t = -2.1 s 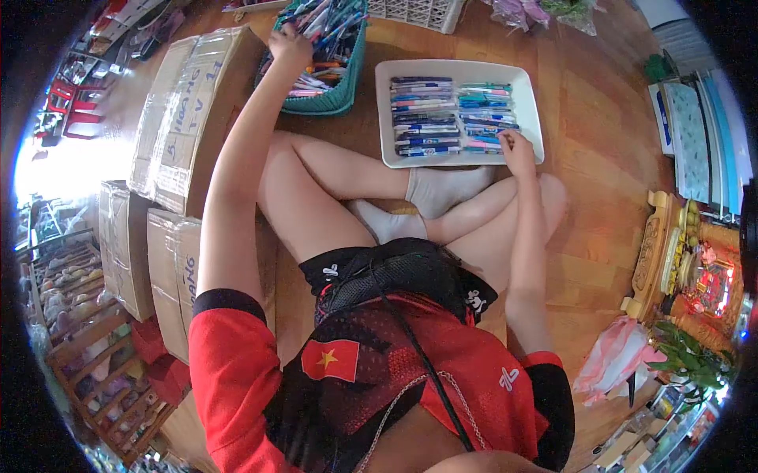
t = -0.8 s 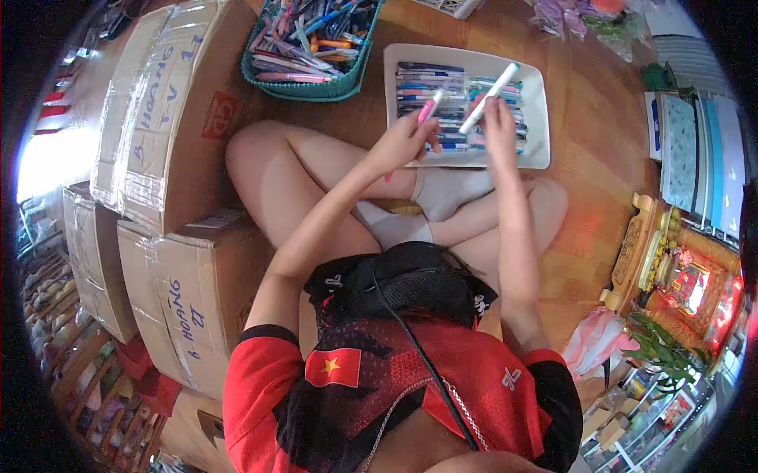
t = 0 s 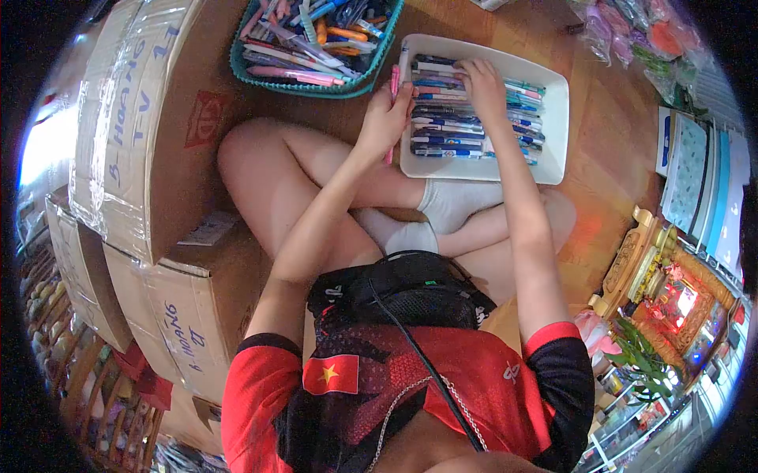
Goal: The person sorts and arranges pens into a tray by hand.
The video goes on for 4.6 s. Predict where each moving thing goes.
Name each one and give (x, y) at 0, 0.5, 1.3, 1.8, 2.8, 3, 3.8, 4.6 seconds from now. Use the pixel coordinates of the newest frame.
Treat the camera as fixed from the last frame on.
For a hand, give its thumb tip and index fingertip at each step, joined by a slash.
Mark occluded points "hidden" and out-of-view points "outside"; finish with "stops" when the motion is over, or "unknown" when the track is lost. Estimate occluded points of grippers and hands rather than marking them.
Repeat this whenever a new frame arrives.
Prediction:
white pen with grey tip: (403, 71) (433, 88) (440, 74) stops
bright pink pen: (392, 112) (419, 107) (398, 111) (409, 106) (449, 80) stops
bright blue pen: (326, 9) (326, 9) (326, 9) (326, 9) (326, 9) (326, 9) (331, 4) outside
left hand: (410, 84)/(414, 95) (433, 100)/(438, 109) (399, 78)/(411, 92) (394, 74)/(412, 83) (429, 107)/(428, 82) (426, 105)/(423, 79) (435, 110)/(436, 94) (428, 113)/(433, 94)
right hand: (462, 77)/(460, 65) (440, 97)/(434, 90) (451, 79)/(446, 71) (453, 83)/(454, 78) (462, 87)/(459, 71) (467, 87)/(464, 70) outside outside

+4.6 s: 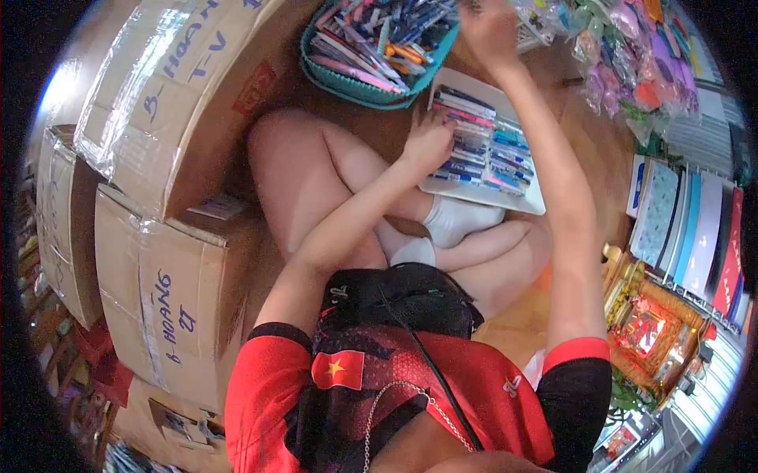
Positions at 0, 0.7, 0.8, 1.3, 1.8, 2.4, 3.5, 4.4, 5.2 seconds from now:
bright blue pen: (464, 7) (454, 114) (455, 115) (512, 120) (500, 126) (468, 125) hidden hidden hidden
left hand: (446, 138)/(453, 122) (432, 110)/(442, 105) (434, 110)/(443, 105) (439, 114)/(446, 110) (445, 117)/(450, 114) (447, 134)/(457, 123) (446, 138)/(449, 119) (447, 134)/(451, 124) (450, 141)/(451, 134)
right hand: outside (467, 124)/(461, 113) (467, 123)/(461, 113) (501, 124)/(504, 123) (489, 128)/(502, 124) (470, 131)/(472, 120) (452, 45)/(448, 34) (485, 134)/(485, 127) (492, 59)/(492, 51)

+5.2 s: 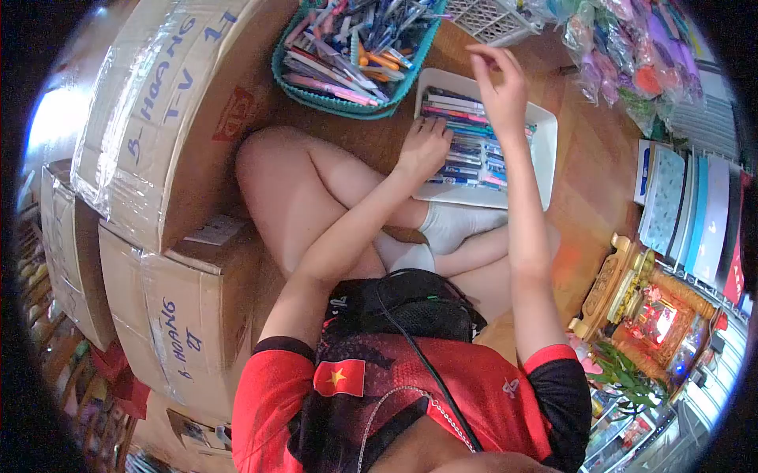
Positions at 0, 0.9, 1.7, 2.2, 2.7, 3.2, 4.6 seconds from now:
mint green patterned pen: (355, 47) (467, 32) (490, 104) (469, 125) (469, 131) (462, 122) (458, 125)
orange pen: (363, 49) (363, 49) (363, 49) (363, 49) (363, 49) (363, 49) (452, 52)
left hand: (441, 145)/(442, 137) (446, 143)/(450, 136) (466, 128)/(474, 135) (435, 148)/(436, 141) (430, 139)/(432, 133) (435, 134)/(441, 120) (431, 125)/(438, 114)
right hand: (473, 58)/(472, 48) (491, 10)/(481, 5) (518, 115)/(513, 109) (482, 139)/(486, 129) (489, 143)/(494, 137) (472, 129)/(475, 120) (499, 65)/(497, 57)

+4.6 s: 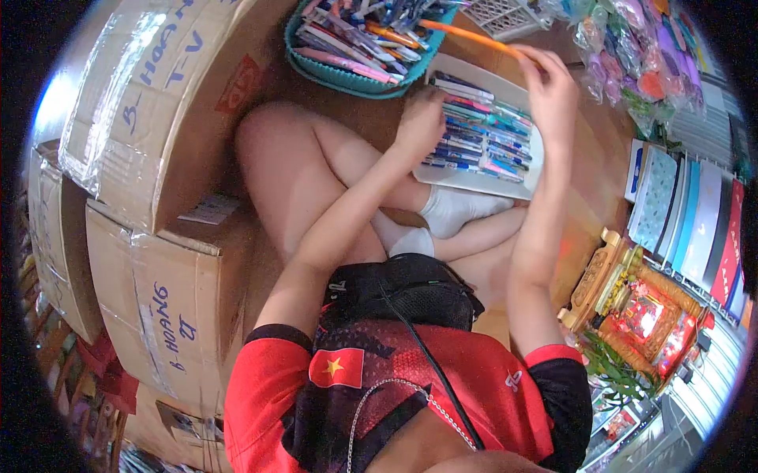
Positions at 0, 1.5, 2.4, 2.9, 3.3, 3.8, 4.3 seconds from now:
orange pen: (474, 38) (466, 119) stops
orange pen: (393, 35) (393, 36) (464, 129) stops
light blue and clear pen: hidden hidden hidden hidden hidden (450, 39) (471, 134)
left hand: (439, 109)/(447, 98) (442, 123)/(445, 118) (443, 102)/(447, 96) (436, 124)/(438, 120) (434, 121)/(438, 114) (434, 121)/(437, 114) (448, 106)/(449, 100)
right hand: (519, 56)/(516, 48) (413, 36)/(420, 28) (490, 139)/(491, 134) (484, 129)/(489, 126) (431, 32)/(443, 28) (470, 45)/(476, 43) (494, 146)/(497, 140)

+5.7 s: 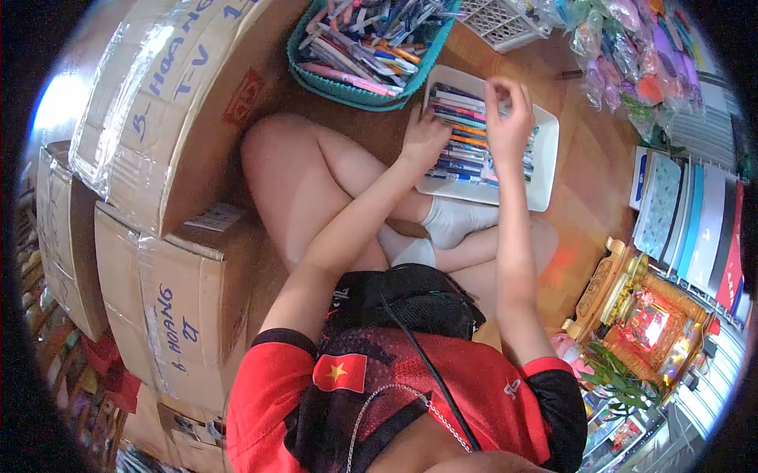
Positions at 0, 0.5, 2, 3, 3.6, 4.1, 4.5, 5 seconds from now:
white pen with blue grip: hidden (402, 53) (466, 147) hidden hidden hidden hidden hidden
translucent blue pen: hidden hidden hidden (484, 47) (466, 139) (459, 134) hidden hidden
left hand: (443, 141)/(442, 128) (448, 130)/(451, 122) (443, 138)/(443, 131) (442, 132)/(449, 121) (439, 122)/(451, 116) (438, 132)/(441, 127) (442, 138)/(452, 131) (455, 130)/(460, 112)
right hand: (488, 87)/(492, 84) (410, 63)/(417, 51) (487, 149)/(489, 147) (489, 30)/(477, 24) (478, 149)/(475, 141) (471, 138)/(471, 135) (478, 84)/(480, 80) (363, 83)/(372, 78)

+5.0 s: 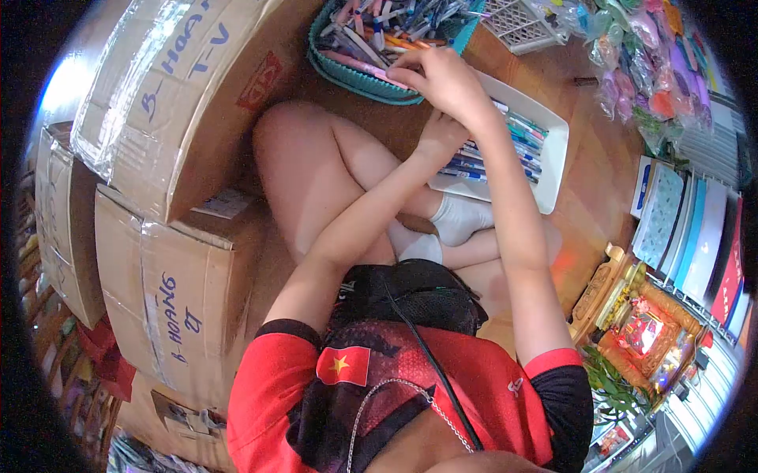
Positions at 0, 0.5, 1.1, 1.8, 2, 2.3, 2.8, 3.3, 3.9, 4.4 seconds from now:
pale pink pen: (365, 69) (382, 64) (490, 149) (490, 157) (513, 170) (490, 170) (473, 159) (480, 156) (486, 161) (486, 161)
left hand: (470, 129)/(476, 111) (465, 129)/(474, 118) (469, 117)/(470, 112) (454, 155)/(456, 143) (452, 151)/(454, 144) (458, 149)/(456, 142) (454, 159)/(455, 148) (454, 164)/(464, 152) (411, 52)/(426, 41) (433, 52)/(429, 42)
right hand: (387, 76)/(395, 71) (414, 76)/(414, 64) (507, 163)/(507, 154) (513, 175)/(513, 164) (525, 183)/(528, 178) (506, 182)/(512, 177) (482, 165)/(491, 160) (494, 164)/(495, 156) (519, 163)/(518, 154) (520, 158)/(517, 151)

